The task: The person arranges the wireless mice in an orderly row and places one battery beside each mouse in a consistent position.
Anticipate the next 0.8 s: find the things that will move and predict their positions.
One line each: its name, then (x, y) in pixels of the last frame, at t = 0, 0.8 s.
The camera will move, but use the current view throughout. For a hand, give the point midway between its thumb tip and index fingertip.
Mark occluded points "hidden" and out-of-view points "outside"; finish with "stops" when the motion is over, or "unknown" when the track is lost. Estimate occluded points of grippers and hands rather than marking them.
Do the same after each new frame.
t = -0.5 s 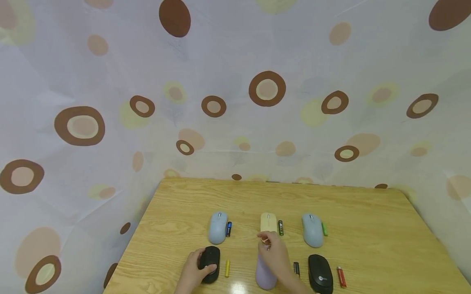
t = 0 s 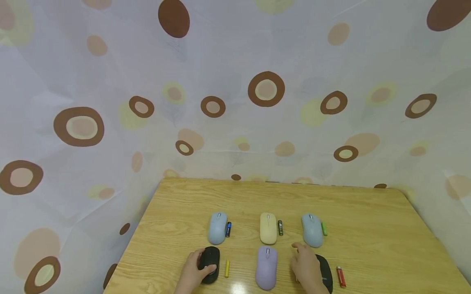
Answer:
right hand: (297, 247) (295, 261)

